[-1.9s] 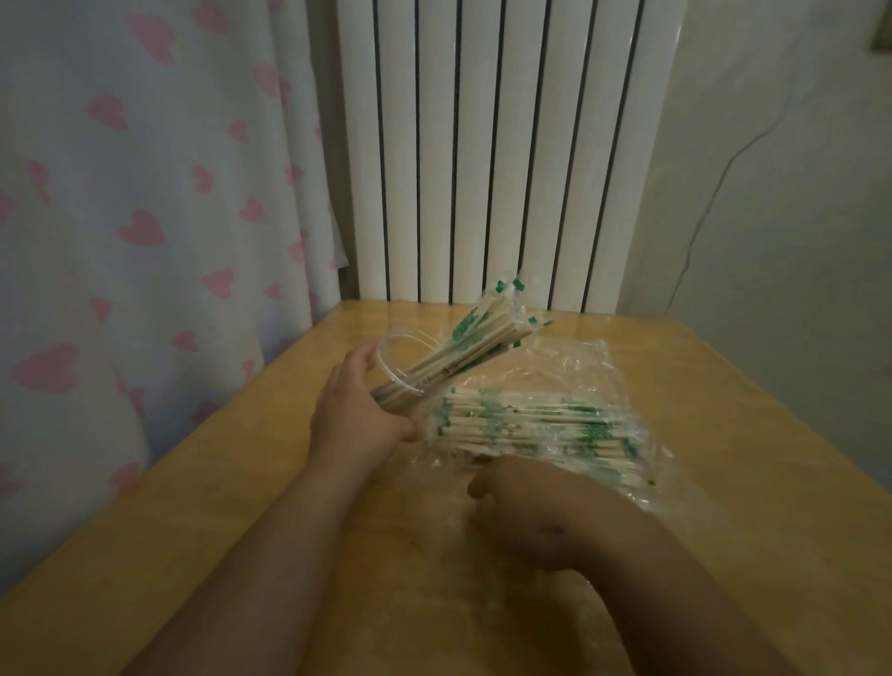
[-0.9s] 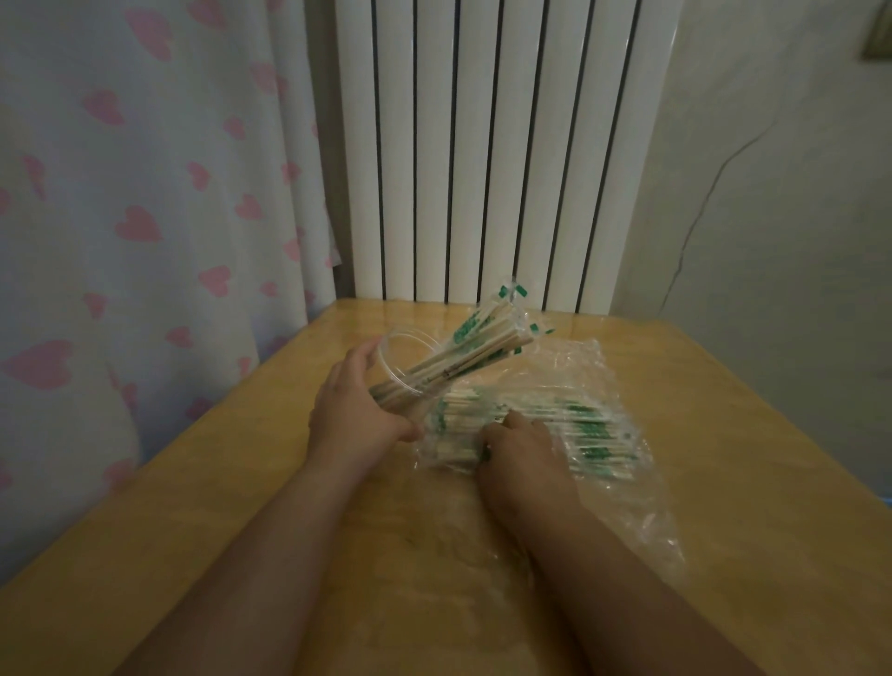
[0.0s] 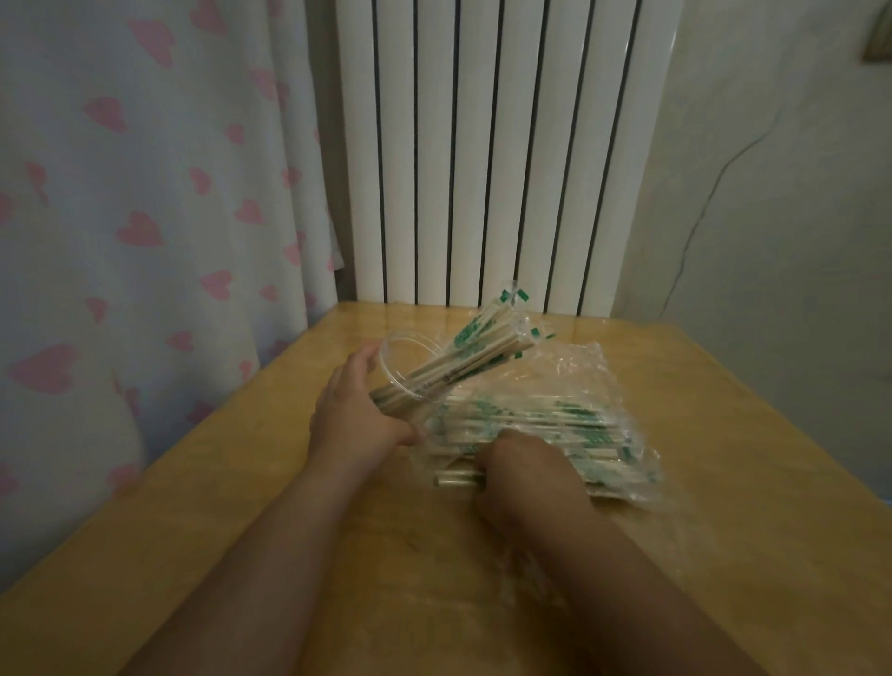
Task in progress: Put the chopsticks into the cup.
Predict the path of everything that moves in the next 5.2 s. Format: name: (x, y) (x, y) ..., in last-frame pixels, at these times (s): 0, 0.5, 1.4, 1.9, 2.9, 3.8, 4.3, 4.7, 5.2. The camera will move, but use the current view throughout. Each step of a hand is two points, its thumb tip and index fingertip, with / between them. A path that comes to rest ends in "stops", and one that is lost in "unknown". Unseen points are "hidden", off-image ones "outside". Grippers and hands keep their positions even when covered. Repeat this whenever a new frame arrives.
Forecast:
bunch of wrapped chopsticks: (537, 485) (548, 461) (533, 415) (533, 394) (580, 361) (507, 369) (466, 376) hidden hidden
left hand: (429, 435)/(379, 338) (428, 435)/(380, 338) (427, 436)/(379, 338) (426, 436)/(381, 339) (433, 442)/(395, 339) (434, 444)/(399, 339) (434, 443)/(399, 339) (426, 434)/(379, 336) (426, 432)/(378, 338)
right hand: (487, 474)/(476, 468) (483, 444)/(500, 449) (509, 386)/(533, 434) (494, 388)/(521, 434) (512, 344)/(517, 363) (577, 332)/(560, 323) (525, 344)/(528, 306) (551, 369)/(544, 358) (488, 481)/(474, 499)

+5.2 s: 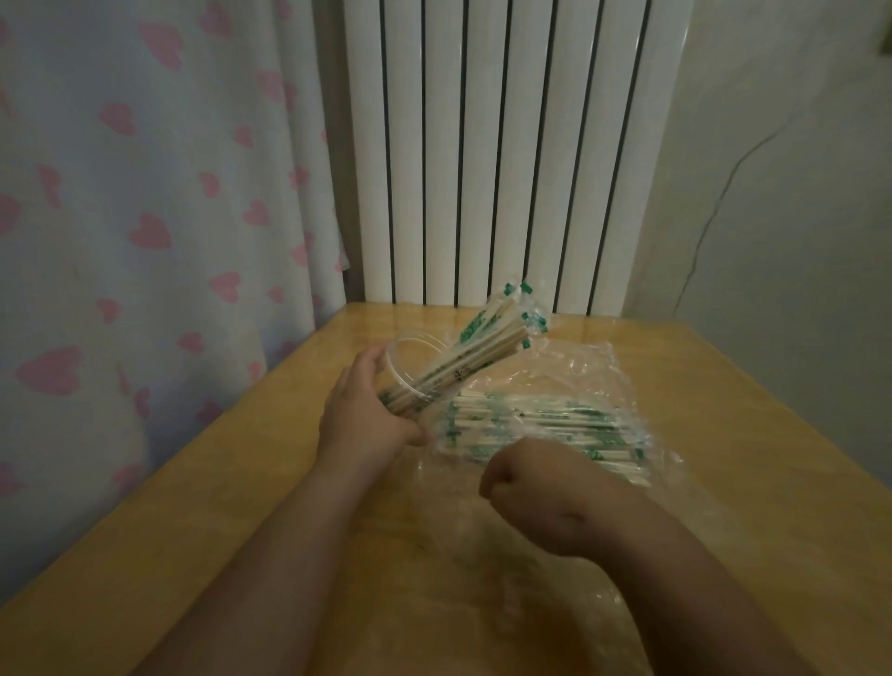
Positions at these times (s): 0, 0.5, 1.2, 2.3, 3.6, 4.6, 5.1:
bunch of wrapped chopsticks: hidden hidden hidden (562, 509) (545, 416) (637, 367) (630, 363)
left hand: (435, 434)/(387, 339) (437, 438)/(389, 341) (441, 439)/(392, 341) (441, 439)/(395, 340) (437, 441)/(395, 338) (440, 440)/(399, 338) (443, 445)/(406, 342)
right hand: (498, 484)/(484, 502) (491, 478)/(479, 443) (497, 468)/(488, 456) (517, 491)/(508, 487) (511, 397)/(538, 429) (594, 320)/(587, 373) (566, 322)/(550, 351)

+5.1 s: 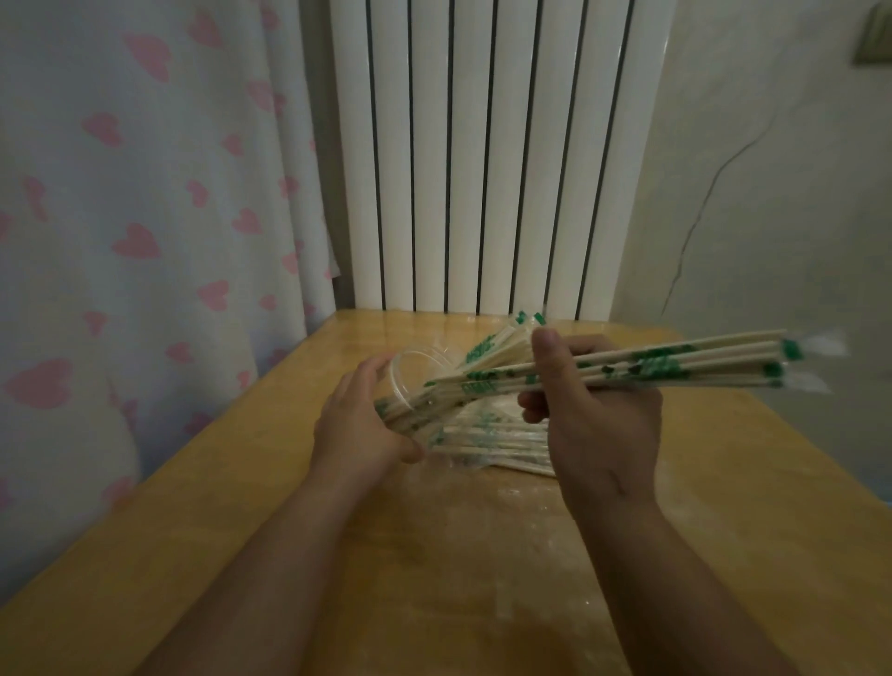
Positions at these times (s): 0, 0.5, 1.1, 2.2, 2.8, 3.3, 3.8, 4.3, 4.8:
clear plastic cup: (403, 396) (420, 401) (420, 400) (398, 393) stops
bunch of wrapped chopsticks: (610, 369) (543, 380) (505, 380) (461, 377) hidden hidden hidden hidden hidden
left hand: (432, 452)/(394, 349) (435, 459)/(414, 353) (437, 458)/(416, 351) (430, 448)/(386, 348) stops
right hand: (548, 329)/(533, 358) (526, 357)/(516, 373) (560, 341)/(543, 349) (536, 359)/(534, 342) (487, 524)/(485, 532) (496, 467)/(483, 431) (507, 469)/(487, 473) (493, 480)/(480, 478) (494, 473)/(491, 470)

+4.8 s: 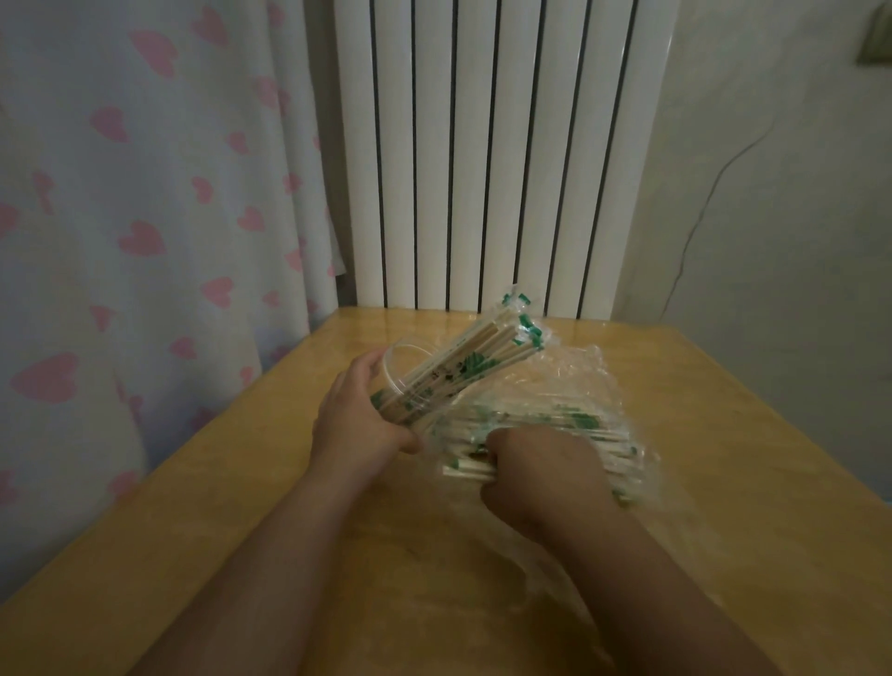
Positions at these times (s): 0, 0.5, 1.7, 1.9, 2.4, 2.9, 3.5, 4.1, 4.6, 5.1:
clear plastic cup: (397, 389) (395, 388) (401, 388) (399, 390) (402, 388) (404, 389) (415, 395) (427, 403) stops
bunch of wrapped chopsticks: (541, 474) (533, 465) (545, 426) (527, 418) (519, 408) (643, 355) (603, 354) (565, 375) (522, 374) (489, 380)
left hand: (425, 443)/(384, 344) (424, 439)/(385, 343) (430, 444)/(388, 344) (432, 444)/(388, 346) (430, 443)/(390, 343) (430, 446)/(393, 343) (434, 451)/(405, 347) (440, 460)/(424, 354) stops
right hand: (495, 469)/(493, 465) (463, 477)/(487, 479) (495, 374)/(530, 422) (477, 422)/(515, 446) (478, 398)/(510, 432) (587, 314)/(577, 369) (529, 323)/(547, 340) (550, 340)/(550, 354) (602, 328)/(580, 332) (589, 334)/(575, 320)

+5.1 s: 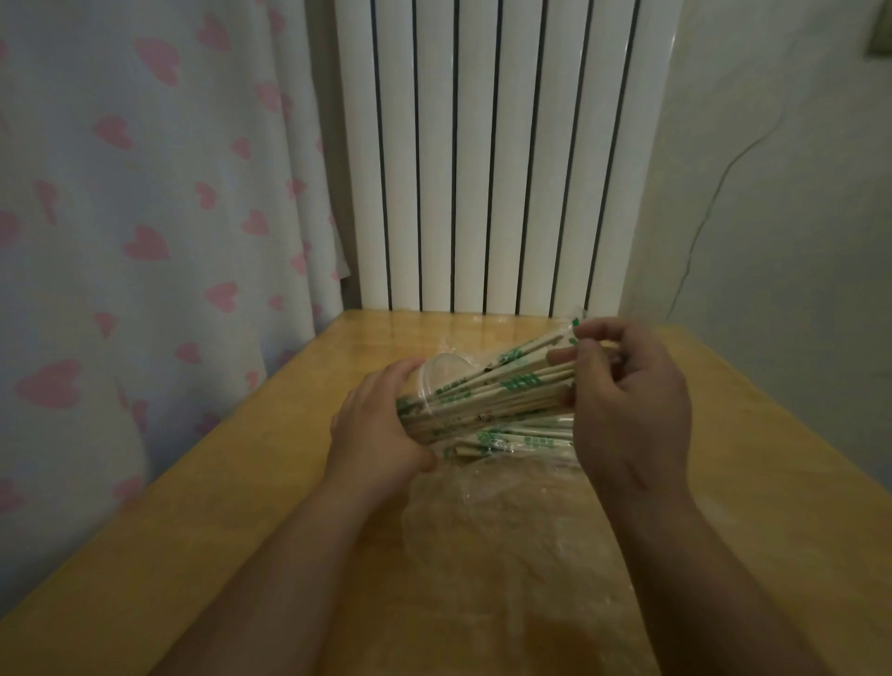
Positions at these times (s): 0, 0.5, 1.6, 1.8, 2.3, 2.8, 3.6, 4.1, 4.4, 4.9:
clear plastic cup: (428, 403) (429, 402) (397, 387) (397, 386) (400, 390) (400, 392) (399, 390) (401, 390) (403, 393) (407, 394)
bunch of wrapped chopsticks: hidden hidden hidden hidden hidden (554, 486) (584, 453) (572, 395) (574, 403) (634, 380)
left hand: (445, 458)/(424, 354) (445, 461)/(424, 354) (434, 442)/(380, 349) (434, 441)/(382, 349) (433, 445)/(385, 348) (434, 445)/(385, 350) (429, 443)/(384, 347) (438, 443)/(392, 349) (431, 450)/(391, 350) (430, 451)/(395, 351)
right hand: (595, 335)/(581, 322) (550, 346)/(555, 307) (473, 520)/(476, 470) (488, 473)/(496, 430) (482, 479)/(484, 465) (482, 477)/(486, 467) (487, 424)/(519, 447) (510, 358)/(535, 383) (538, 340)/(543, 323) (639, 310)/(600, 333)

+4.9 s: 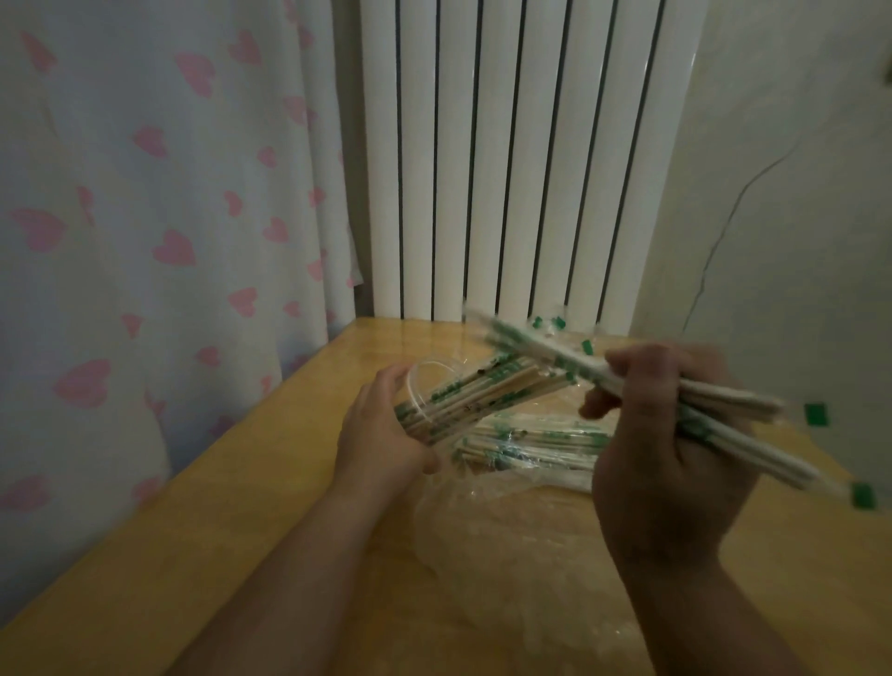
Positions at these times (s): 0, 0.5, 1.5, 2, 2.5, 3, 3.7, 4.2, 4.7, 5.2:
bunch of wrapped chopsticks: (662, 401) (594, 389) (515, 386) (482, 382) hidden hidden hidden hidden hidden hidden
bunch of wrapped chopsticks: hidden hidden hidden hidden hidden hidden (561, 494) (557, 498) (561, 512) (570, 520)
right hand: (668, 333)/(628, 353) (574, 354)/(591, 375) (553, 380)/(555, 354) (548, 384)/(536, 348) (480, 502)/(468, 518) (487, 522)/(490, 454) (508, 480)/(502, 464) (490, 489)/(493, 465) (520, 494)/(498, 483) (508, 502)/(489, 486)

